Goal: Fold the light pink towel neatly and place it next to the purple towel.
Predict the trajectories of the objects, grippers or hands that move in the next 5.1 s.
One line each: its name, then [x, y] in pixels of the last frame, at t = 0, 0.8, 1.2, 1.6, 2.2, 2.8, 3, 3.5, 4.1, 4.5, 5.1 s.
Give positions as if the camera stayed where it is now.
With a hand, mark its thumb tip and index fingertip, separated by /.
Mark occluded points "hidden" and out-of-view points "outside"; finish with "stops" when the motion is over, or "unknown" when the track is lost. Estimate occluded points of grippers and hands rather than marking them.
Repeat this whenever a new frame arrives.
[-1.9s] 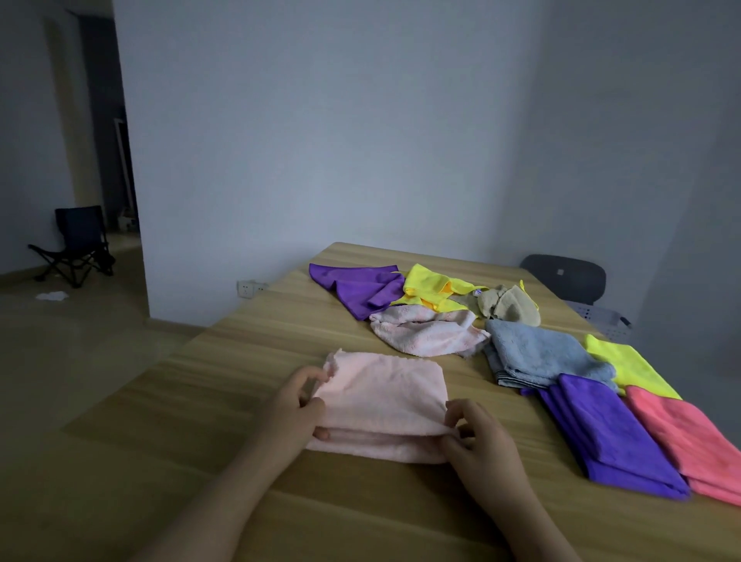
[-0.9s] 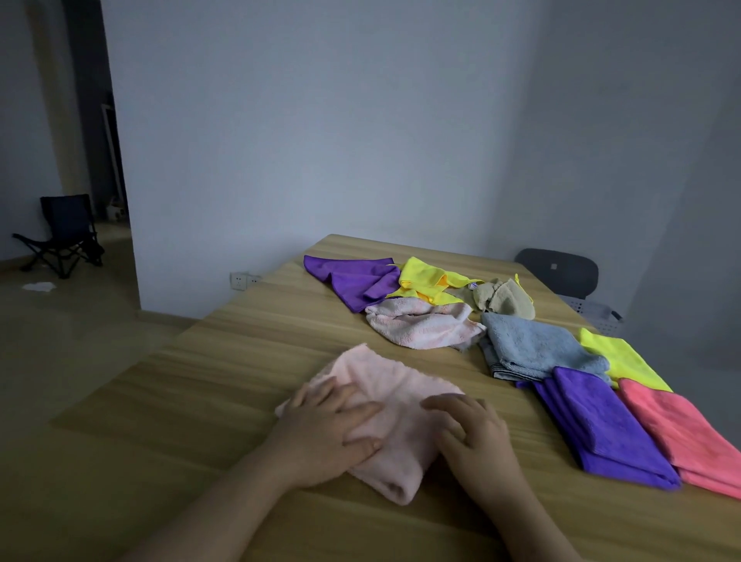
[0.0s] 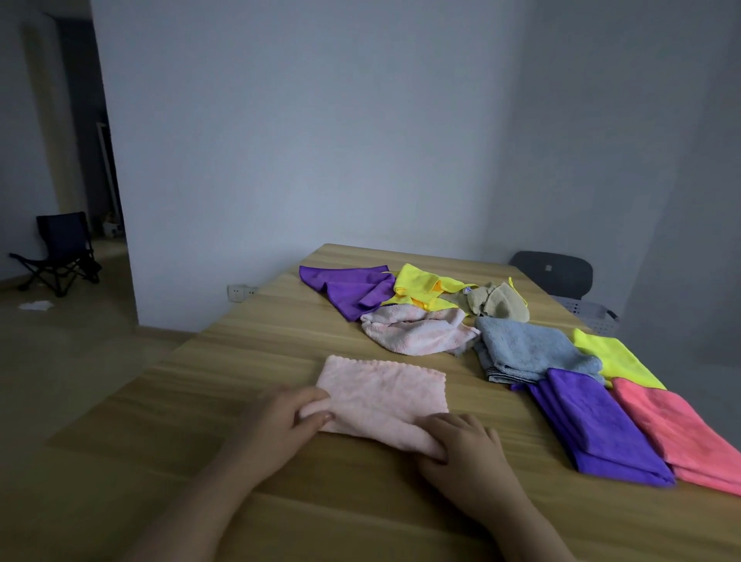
light pink towel: [380, 402] [388, 403] [381, 412] [383, 417] [426, 422] [451, 433] [461, 421] [520, 402] [525, 415] stops
white towel with pink stripes: [417, 329] [417, 329] [417, 329] [417, 329] [417, 329] [417, 329] [417, 329] [417, 329] [417, 329] [417, 329] [382, 367]
left hand: [328, 413]/[336, 404] [333, 392]/[332, 405] [324, 379]/[313, 335] [321, 397]/[334, 366] [354, 398]/[377, 398] [353, 394]/[363, 418] [364, 390]/[370, 421] [378, 397]/[384, 433] [362, 381]/[374, 366] [410, 364]/[408, 335] [362, 409]/[361, 395]
right hand: [414, 447]/[403, 420] [431, 415]/[438, 436] [440, 395]/[443, 419] [447, 403]/[452, 403] [404, 393]/[402, 392] [396, 411]/[424, 381] [400, 443]/[431, 397] [475, 418]/[483, 383] [427, 387]/[424, 369] [436, 364]/[436, 352] [442, 396]/[437, 371]

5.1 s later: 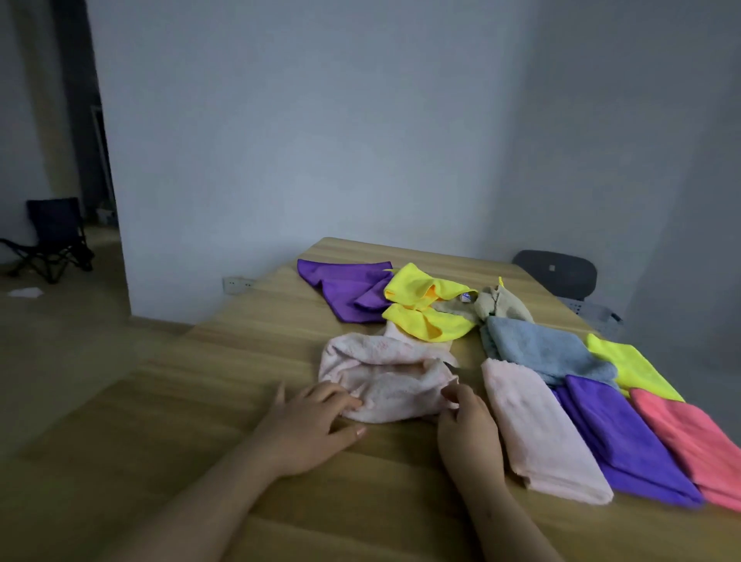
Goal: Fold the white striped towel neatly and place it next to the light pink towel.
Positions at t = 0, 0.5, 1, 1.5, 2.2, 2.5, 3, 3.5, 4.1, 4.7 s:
white towel with pink stripes: [386, 374] [341, 437] [348, 411] [324, 436] [314, 436] [308, 442] [334, 449] [367, 475] [369, 482] [344, 452]
left hand: [363, 421]/[362, 404] [357, 475]/[365, 440] [282, 420]/[322, 410] [300, 445]/[300, 415] [265, 412]/[245, 431] [258, 409]/[251, 420] [280, 372]/[280, 361] [357, 432]/[343, 422] [382, 434]/[370, 421] [281, 328]/[297, 335]
right hand: [450, 408]/[444, 380] [445, 444]/[430, 416] [413, 442]/[409, 421] [385, 455]/[384, 380] [422, 367]/[444, 320] [339, 428]/[350, 398] [383, 432]/[385, 402] [437, 424]/[430, 401] [428, 429]/[408, 423] [427, 429]/[407, 428]

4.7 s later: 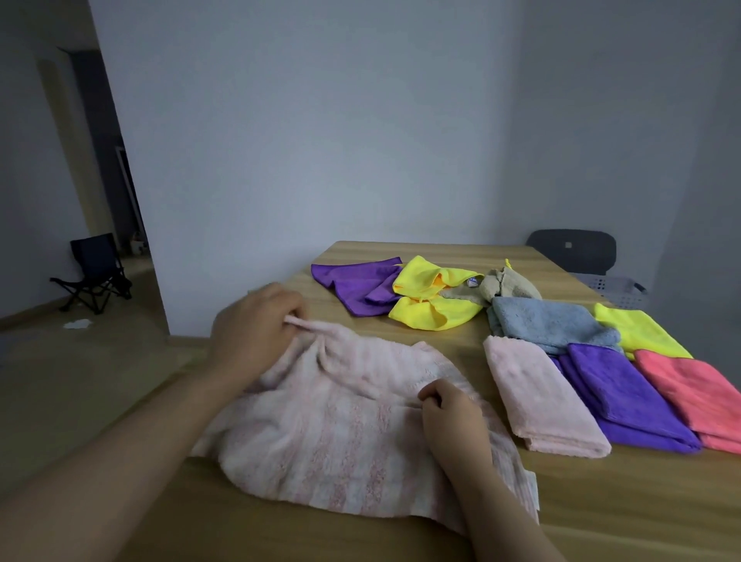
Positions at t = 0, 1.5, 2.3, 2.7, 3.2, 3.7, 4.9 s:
white towel with pink stripes: [359, 423] [285, 443] [262, 439] [264, 424] [290, 431] [315, 400] [324, 409]
left hand: [293, 320]/[307, 324] [307, 422]/[299, 382] [231, 494]/[275, 473] [241, 420]/[254, 412] [247, 401]/[256, 408] [257, 325]/[263, 336] [275, 391]/[279, 364]
right hand: [433, 399]/[415, 400] [397, 426]/[394, 397] [415, 507]/[395, 494] [466, 441]/[475, 456] [455, 410]/[458, 425] [455, 336]/[464, 357] [371, 382]/[375, 370]

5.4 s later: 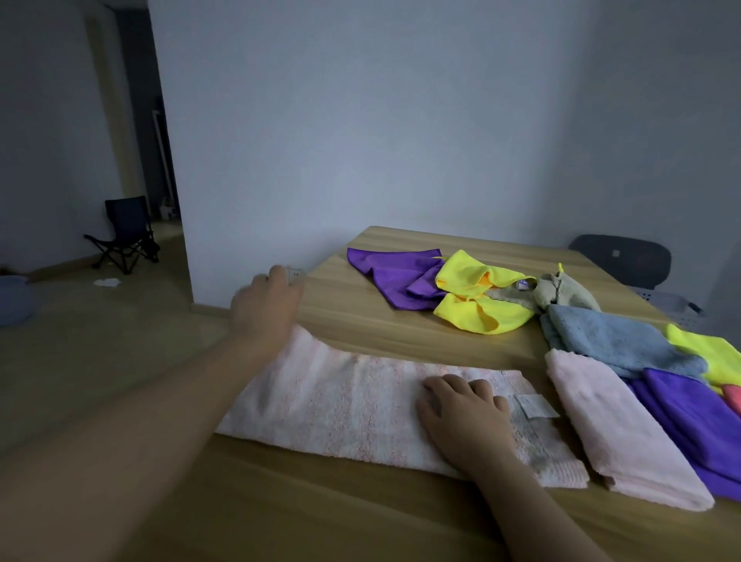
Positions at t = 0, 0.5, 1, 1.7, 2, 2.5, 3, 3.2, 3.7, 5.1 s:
white towel with pink stripes: [376, 408] [367, 409] [361, 408] [360, 405] [336, 396] [336, 397] [367, 398] [382, 399] [474, 410] [378, 405]
left hand: [276, 302]/[289, 292] [324, 365]/[305, 337] [227, 367]/[224, 354] [328, 389]/[318, 357] [340, 386]/[342, 352] [346, 399]/[342, 365] [392, 401]/[381, 368] [405, 405]/[394, 370] [431, 366]/[439, 337] [320, 363]/[322, 342]
right hand: [419, 390]/[419, 373] [424, 398]/[434, 370] [426, 398]/[436, 372] [453, 390]/[466, 353] [489, 398]/[496, 387] [493, 399]/[509, 411] [515, 375]/[513, 377] [545, 361]/[530, 362] [640, 357]/[625, 360] [444, 384]/[454, 366]

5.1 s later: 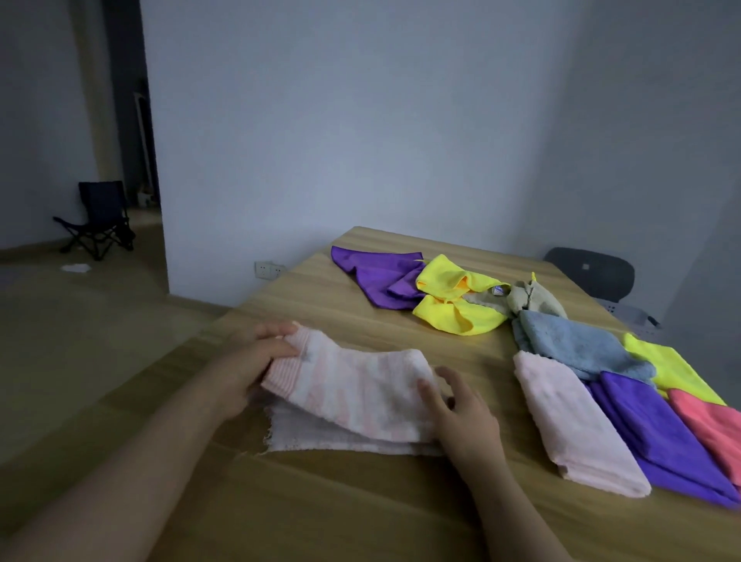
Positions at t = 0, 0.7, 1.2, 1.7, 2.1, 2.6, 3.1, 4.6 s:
white towel with pink stripes: [353, 396] [397, 411] [389, 407] [395, 408] [396, 392] [383, 377] [417, 369] [401, 385]
left hand: [299, 354]/[302, 334] [396, 407]/[389, 371] [369, 382]/[358, 350] [378, 383]/[380, 340] [385, 401]/[388, 363] [404, 426]/[403, 379] [395, 356]/[407, 356] [390, 435]/[401, 393]
right hand: [417, 377]/[428, 362] [478, 416]/[484, 402] [420, 388]/[444, 368] [467, 404]/[470, 379] [485, 411]/[453, 392] [461, 383]/[449, 363] [488, 367]/[489, 333] [419, 437]/[423, 392]

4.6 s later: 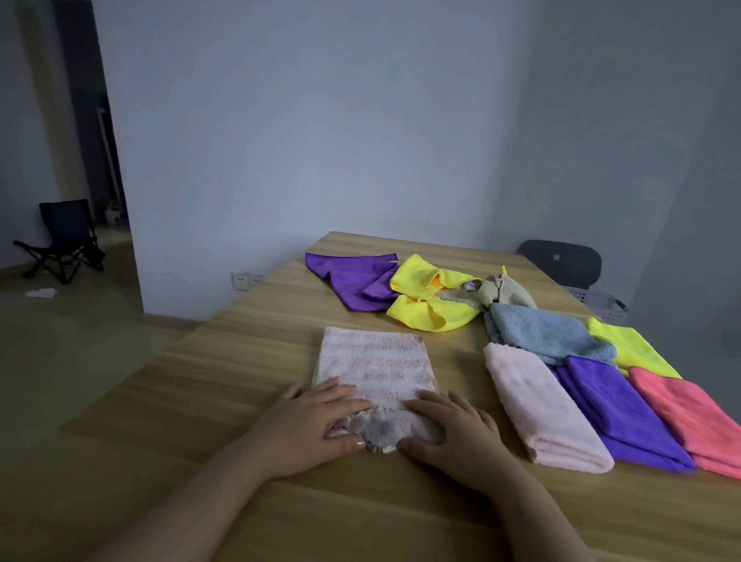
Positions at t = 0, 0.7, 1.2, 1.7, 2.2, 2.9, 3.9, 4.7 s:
white towel with pink stripes: [375, 386] [366, 389] [381, 388] [375, 397] [371, 407] [376, 413] [380, 382] [376, 412]
left hand: [365, 437]/[376, 395] [331, 385]/[332, 366] [341, 401]/[337, 361] [331, 371]/[326, 355] [335, 384]/[317, 391] [341, 395]/[346, 377] [324, 349]/[317, 317] [380, 373]/[394, 337]
right hand: [395, 436]/[398, 391] [399, 408]/[403, 390] [425, 378]/[416, 371] [423, 387]/[443, 352] [421, 390]/[414, 381] [434, 393]/[423, 391] [399, 393]/[407, 367] [430, 386]/[434, 369]

